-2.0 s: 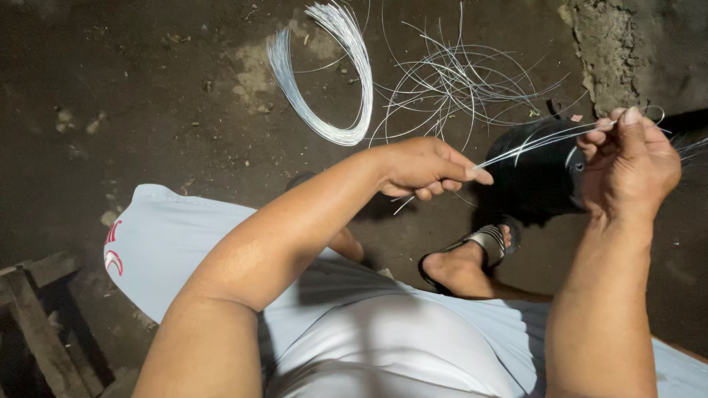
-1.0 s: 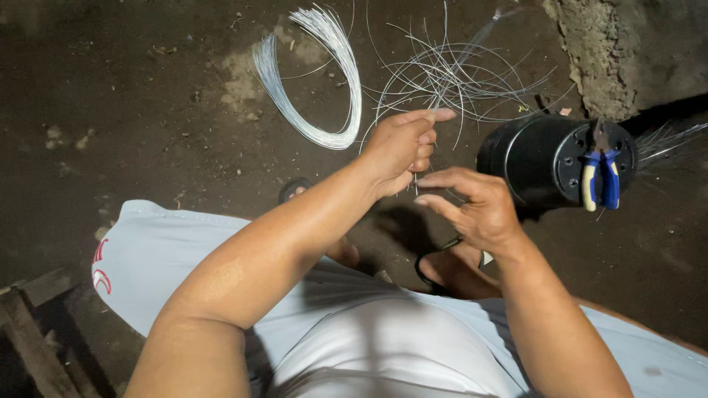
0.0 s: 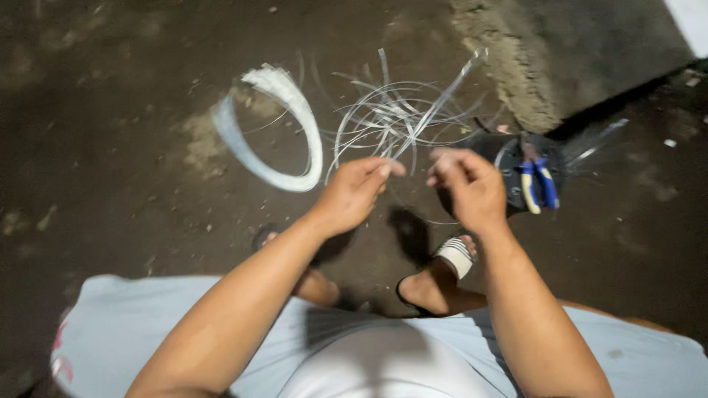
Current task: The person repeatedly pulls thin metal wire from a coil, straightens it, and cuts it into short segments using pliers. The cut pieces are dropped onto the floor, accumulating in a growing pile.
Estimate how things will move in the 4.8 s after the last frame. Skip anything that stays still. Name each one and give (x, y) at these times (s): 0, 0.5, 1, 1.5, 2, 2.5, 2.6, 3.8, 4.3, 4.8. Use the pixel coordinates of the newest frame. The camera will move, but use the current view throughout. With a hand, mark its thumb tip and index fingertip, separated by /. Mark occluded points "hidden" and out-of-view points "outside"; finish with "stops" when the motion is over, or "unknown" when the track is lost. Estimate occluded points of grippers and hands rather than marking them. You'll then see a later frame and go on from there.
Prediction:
looped bunch of thin wires: (429, 116) (462, 153) (462, 160) (425, 170) (431, 176) (434, 174) (435, 177) (426, 176) (415, 190) (415, 191)
left hand: (387, 172)/(401, 174) (389, 195)/(399, 208) (383, 195)/(390, 205) (423, 177)/(422, 166) (421, 183)/(423, 171) (419, 180)/(422, 170) (419, 184)/(423, 173) (415, 182)/(419, 179) (411, 194)/(410, 186) (412, 192)/(417, 190)
right hand: (440, 165)/(433, 156) (534, 134)/(522, 130) (525, 143)/(524, 145) (437, 171)/(436, 172) (436, 177)/(436, 182) (462, 179)/(449, 171) (454, 178)/(448, 176) (425, 186)/(428, 181) (424, 198)/(429, 193) (429, 201)/(422, 202)

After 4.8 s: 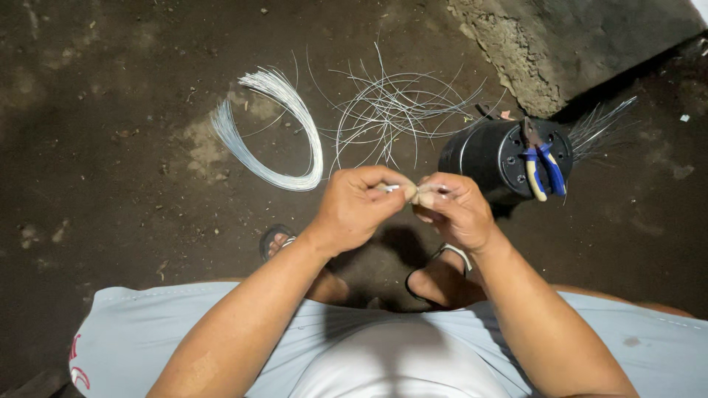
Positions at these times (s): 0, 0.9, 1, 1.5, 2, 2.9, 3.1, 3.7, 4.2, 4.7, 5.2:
looped bunch of thin wires: (412, 191) (423, 206) (411, 193) (414, 180) (421, 205) (409, 183) (408, 195) (407, 191) (405, 196) (413, 212) (415, 202)
left hand: (407, 193)/(412, 190) (411, 211)/(419, 206) (410, 198)/(416, 195) (406, 186)/(405, 178) (411, 208)/(415, 206) (404, 188)/(398, 187) (404, 203)/(400, 197) (397, 198)/(393, 198) (403, 204)/(398, 200) (408, 222)/(399, 219) (405, 202)/(404, 210)
right hand: (426, 200)/(420, 202) (430, 195)/(425, 198) (426, 195)/(420, 197) (420, 191)/(418, 191) (427, 193)/(426, 198) (413, 197)/(421, 193) (420, 197)/(423, 194) (428, 201)/(429, 183) (414, 199)/(420, 189) (423, 222)/(424, 223) (418, 209)/(425, 193)

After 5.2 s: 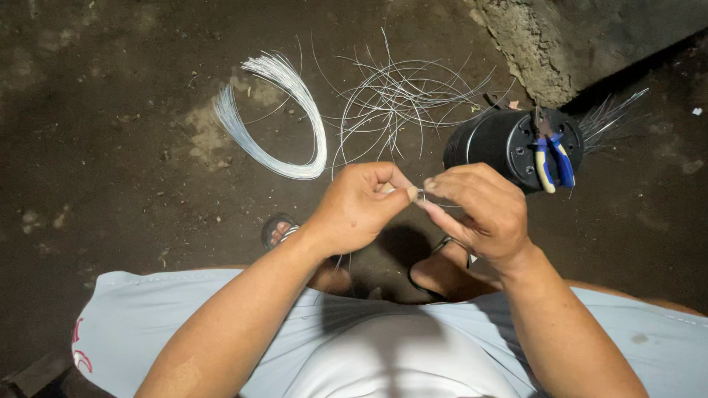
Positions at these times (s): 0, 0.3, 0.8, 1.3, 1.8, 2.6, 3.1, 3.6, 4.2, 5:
looped bunch of thin wires: (420, 196) (417, 194) (419, 203) (430, 215) (430, 210) (421, 221) (389, 66) (404, 70) (414, 121) (501, 94)
pliers with blue and cream handles: (550, 148) (550, 148) (550, 148) (550, 148) (550, 148) (550, 148) (550, 148) (550, 148) (542, 141) (415, 193)
left hand: (410, 196)/(409, 204) (412, 197)/(408, 204) (413, 212)/(411, 213) (424, 223)/(423, 220) (422, 221)/(411, 216) (404, 227)/(400, 223) (433, 222)/(424, 163) (406, 185)/(404, 173) (390, 171)/(386, 160) (386, 174)/(381, 167)
right hand: (423, 203)/(431, 187) (421, 200)/(431, 189) (433, 204)/(432, 205) (441, 208)/(435, 220) (439, 208)/(436, 215) (438, 229)/(448, 226) (455, 180)/(450, 181) (495, 141)/(519, 125) (531, 150)/(557, 147) (419, 215)/(421, 200)

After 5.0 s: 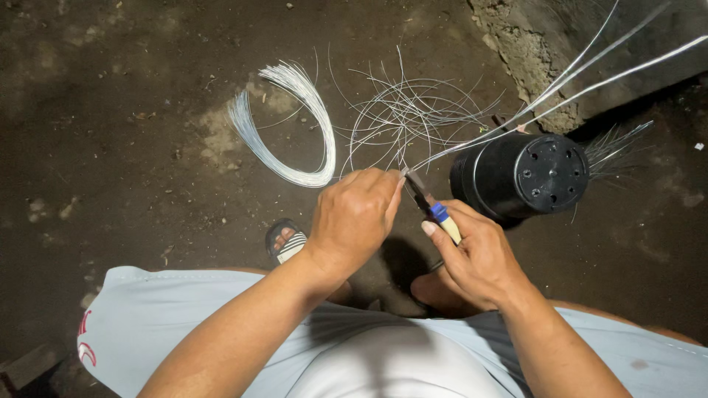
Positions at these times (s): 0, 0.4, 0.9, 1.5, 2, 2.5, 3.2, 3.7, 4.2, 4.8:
looped bunch of thin wires: (520, 116) (504, 106) (502, 105) (465, 115) (465, 120) (455, 115) (456, 117) (475, 118) (502, 116) (509, 111)
left hand: (400, 185)/(396, 178) (400, 188)/(398, 181) (401, 183)/(399, 177) (401, 183)/(409, 186) (399, 182)/(410, 191) (408, 183)/(405, 171) (406, 182)/(406, 173) (409, 181)/(413, 182) stops
right hand: (429, 228)/(431, 213) (427, 228)/(435, 229) (423, 227)/(420, 225) (426, 230)/(425, 215) (430, 229)/(428, 217) (432, 220)/(431, 212) (425, 226)/(419, 214) (428, 224)/(428, 213) stops

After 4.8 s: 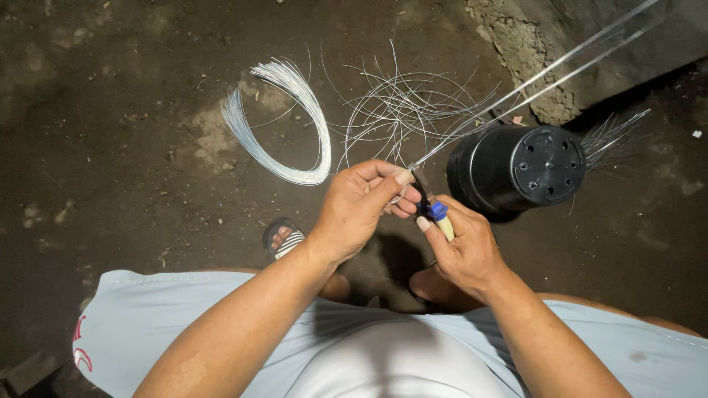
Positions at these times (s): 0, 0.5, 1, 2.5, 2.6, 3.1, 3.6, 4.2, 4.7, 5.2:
looped bunch of thin wires: (503, 105) (493, 106) (518, 112) (543, 151) (541, 155) (700, 166) hidden hidden hidden hidden
pliers with blue and cream handles: (434, 209) (432, 209) (556, 156) (557, 168) stops
left hand: (402, 175)/(411, 179) (395, 179)/(407, 183) (410, 188)/(424, 183) (437, 207)/(436, 206) (447, 226)/(444, 206) (477, 254)/(475, 261) (538, 367)/(545, 371) (483, 174)/(499, 162) (316, 177)/(316, 174) (311, 172)/(313, 172)
right hand: (422, 221)/(425, 209) (425, 223)/(423, 211) (542, 168)/(562, 168) (506, 173)/(491, 173) (515, 174)/(502, 173) (692, 170)/(678, 173) (568, 118)/(570, 118) (409, 216)/(414, 203) (403, 224)/(408, 216) (404, 226)/(409, 218)

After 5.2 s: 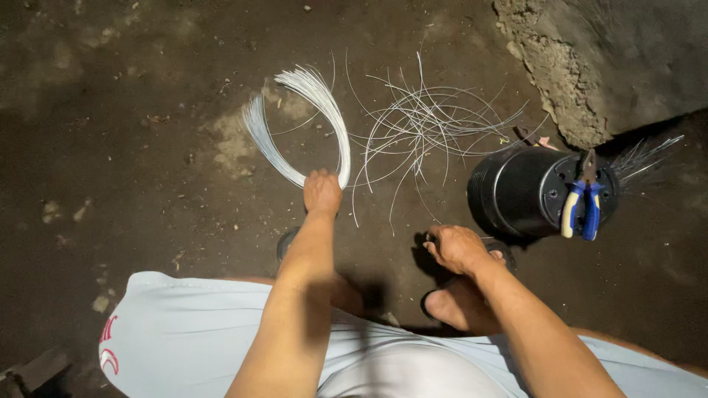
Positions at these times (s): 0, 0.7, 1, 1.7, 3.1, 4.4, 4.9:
thin wire strands: hidden (389, 160) (486, 189) (467, 191) (509, 199) (427, 224) (427, 221)
left hand: (331, 183)/(332, 182) (373, 158)/(371, 161) (478, 227)/(485, 214) (346, 133)/(367, 117) (503, 211)/(505, 196) (398, 146)/(416, 139) (274, 132)/(298, 137)
right hand: (427, 245)/(431, 237) (428, 197)/(424, 196) (487, 159)/(477, 149) (567, 231)/(573, 197) (516, 199)/(541, 183) (438, 238)/(439, 232) (505, 252)/(512, 249)

